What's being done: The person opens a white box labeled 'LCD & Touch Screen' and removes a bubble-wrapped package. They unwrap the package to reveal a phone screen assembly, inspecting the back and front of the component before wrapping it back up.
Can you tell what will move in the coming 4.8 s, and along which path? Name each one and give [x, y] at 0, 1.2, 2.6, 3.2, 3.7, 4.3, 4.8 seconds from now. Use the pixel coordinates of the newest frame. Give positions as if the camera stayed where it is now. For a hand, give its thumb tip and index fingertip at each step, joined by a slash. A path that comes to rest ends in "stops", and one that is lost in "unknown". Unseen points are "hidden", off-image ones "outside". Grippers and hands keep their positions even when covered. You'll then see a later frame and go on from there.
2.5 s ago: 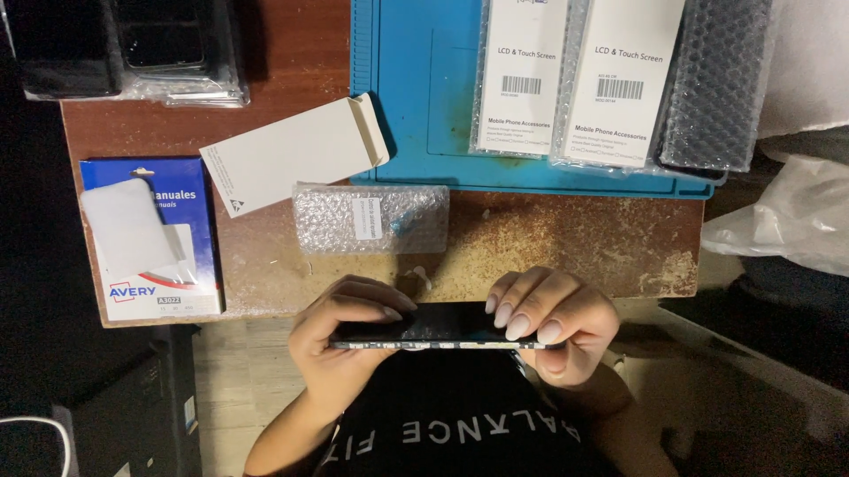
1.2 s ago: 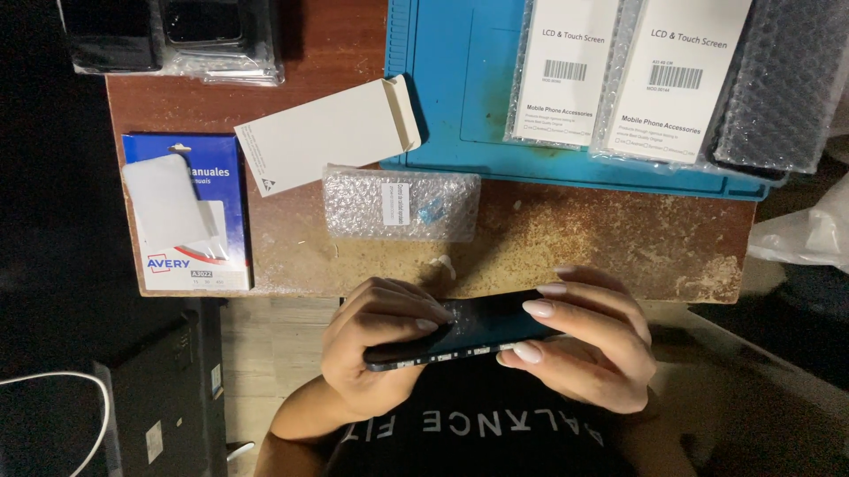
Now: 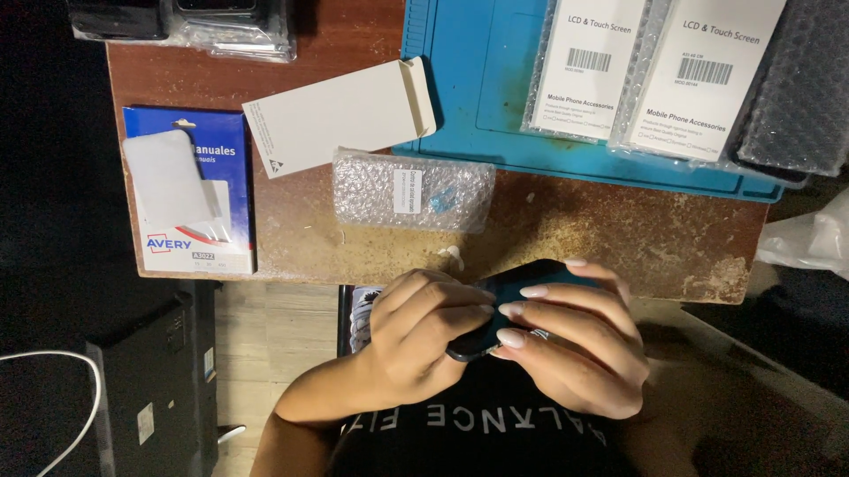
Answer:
black phone screen assembly: [511, 307] [495, 319] [519, 310] [505, 296] [512, 298] [522, 298] [500, 309]
left hand: [474, 342]/[487, 315] [484, 346]/[500, 318] [491, 354]/[498, 324] [491, 349]/[506, 330] [492, 349]/[507, 330] [491, 327]/[500, 305] [497, 326]/[487, 276]
right hand: [492, 339]/[506, 334] [548, 318]/[541, 316] [572, 314]/[571, 323] [530, 370]/[548, 345] [523, 372]/[539, 352] [502, 351]/[528, 333] [554, 340]/[573, 321]

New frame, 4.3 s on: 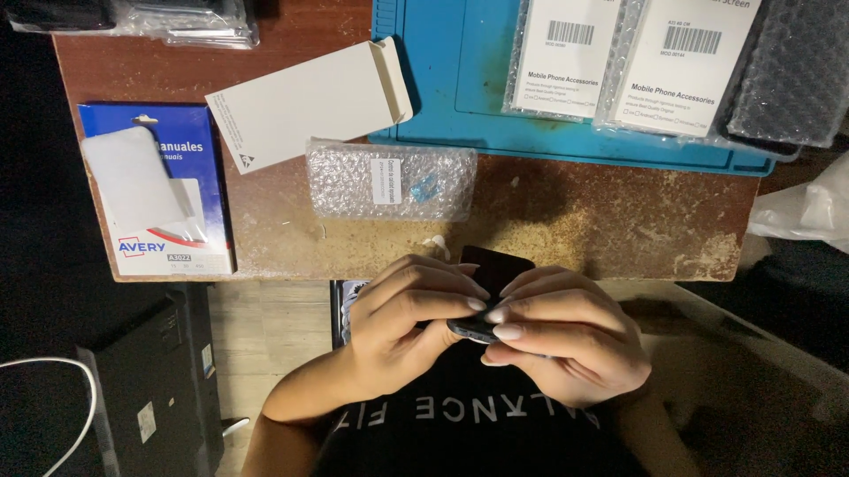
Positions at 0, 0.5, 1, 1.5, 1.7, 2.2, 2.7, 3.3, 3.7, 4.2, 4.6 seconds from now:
black phone screen assembly: [497, 294] [478, 305] [475, 308] [444, 300] [444, 308] [433, 309] [426, 311] [439, 306] [440, 301] [442, 259] [456, 218]
left hand: [465, 328]/[474, 304] [476, 323]/[463, 271] [479, 340]/[461, 301] [413, 345]/[414, 319] [415, 342]/[416, 324] [404, 346]/[409, 359] [390, 357]/[403, 365] [411, 347]/[412, 349] [417, 337]/[415, 343] [420, 277]/[416, 272] [412, 223]/[413, 220]
right hand: [481, 349]/[505, 331] [534, 335]/[552, 316] [604, 304]/[592, 283] [545, 334]/[546, 303] [532, 350]/[546, 319] [532, 363]/[543, 311] [555, 346]/[533, 315] [570, 365]/[528, 294] [533, 332]/[517, 227] [522, 274]/[510, 198] [451, 280]/[457, 233]

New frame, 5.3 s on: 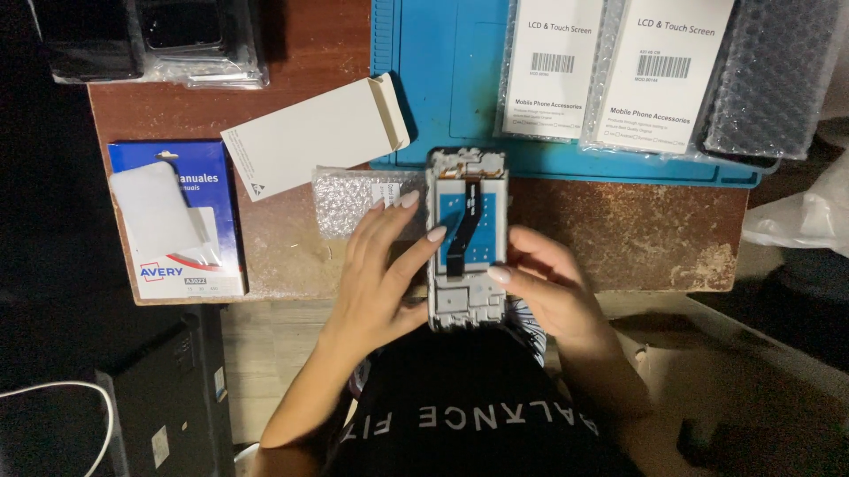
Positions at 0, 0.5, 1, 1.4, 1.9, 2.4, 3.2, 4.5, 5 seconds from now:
black phone screen assembly: [467, 238] [463, 306] [483, 306] [494, 291] [498, 289] [540, 266] [577, 232] [556, 260] [561, 249]
clear bubble wrap pouch with white label: [378, 199] [378, 199] [378, 199] [378, 199] [378, 199] [378, 199] [395, 222] [393, 236] [405, 243]
left hand: [463, 303]/[444, 231] [418, 303]/[448, 281] [459, 318]/[447, 297] [455, 313]/[446, 272] [448, 310]/[439, 279] [449, 278]/[432, 224] [465, 255]/[456, 177] [456, 279]/[460, 209] [456, 289]/[446, 209]
right hand: [488, 276]/[473, 238] [493, 303]/[462, 259] [509, 330]/[487, 288] [525, 298]/[527, 266] [542, 297]/[541, 265] [560, 276]/[565, 250] [600, 245]/[624, 220] [574, 270]/[580, 225] [551, 299]/[574, 233]

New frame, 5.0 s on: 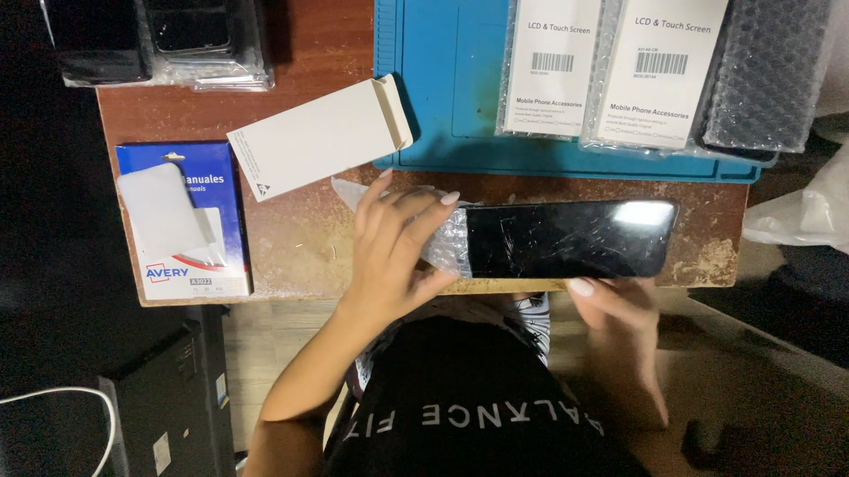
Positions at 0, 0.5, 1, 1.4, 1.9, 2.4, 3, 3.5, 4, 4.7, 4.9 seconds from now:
black phone screen assembly: [568, 240] [586, 220] [558, 271] [521, 280] [487, 270] [484, 288] [473, 258] [490, 225] [463, 286] [463, 326] [466, 307]
clear bubble wrap pouch with white label: [418, 228] [402, 225] [399, 224] [411, 230] [401, 227] [418, 264] [439, 356] [455, 324] [456, 318] [460, 321] [464, 301]
left hand: [466, 278]/[455, 200] [473, 247]/[447, 182] [449, 248]/[406, 187] [453, 255]/[424, 196] [451, 249]/[452, 210] [446, 314]/[457, 202] [399, 286]/[554, 301] [436, 309]/[530, 281] [428, 287]/[515, 271] [441, 292]/[486, 293] [472, 344]/[514, 308]
right hand: [559, 289]/[581, 224] [556, 248]/[582, 196] [543, 305]/[545, 281] [541, 310]/[538, 242] [516, 294]/[475, 235] [547, 372]/[445, 203] [466, 202]/[445, 170] [504, 168]/[490, 141] [468, 236]/[450, 209] [468, 287]/[457, 284] [481, 264]/[473, 268]

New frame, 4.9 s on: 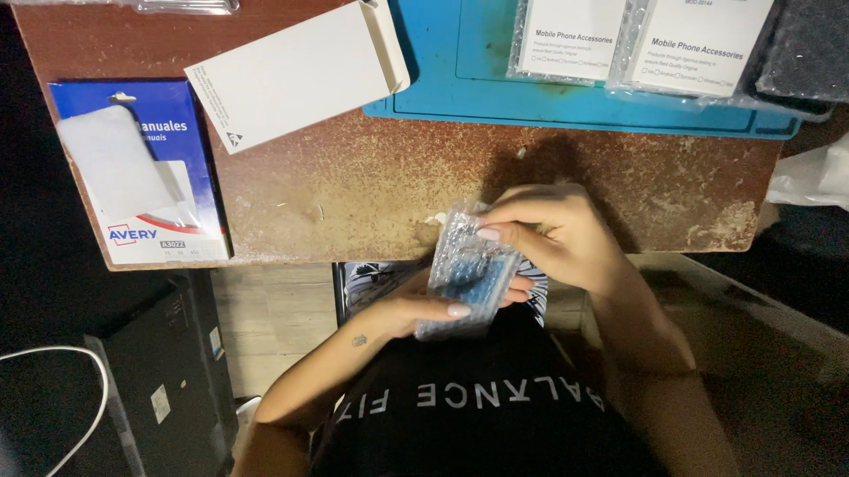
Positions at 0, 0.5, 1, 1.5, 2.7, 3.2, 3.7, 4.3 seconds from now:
black phone screen assembly: [466, 276] [487, 247] [476, 245] [545, 123] hidden outside outside outside
clear bubble wrap pouch with white label: [466, 273] [487, 244] [481, 247] [550, 127] hidden outside outside outside
white cardboard box with open flap: [297, 74] [297, 74] [297, 74] [296, 74] outside outside outside outside
left hand: [472, 317]/[517, 275] [480, 278]/[454, 295] [444, 262]/[457, 211] [370, 123]/[347, 4] unknown
right hand: [484, 229]/[475, 233] [521, 219]/[517, 157] [561, 258]/[496, 204] [582, 174]/[601, 110] unknown

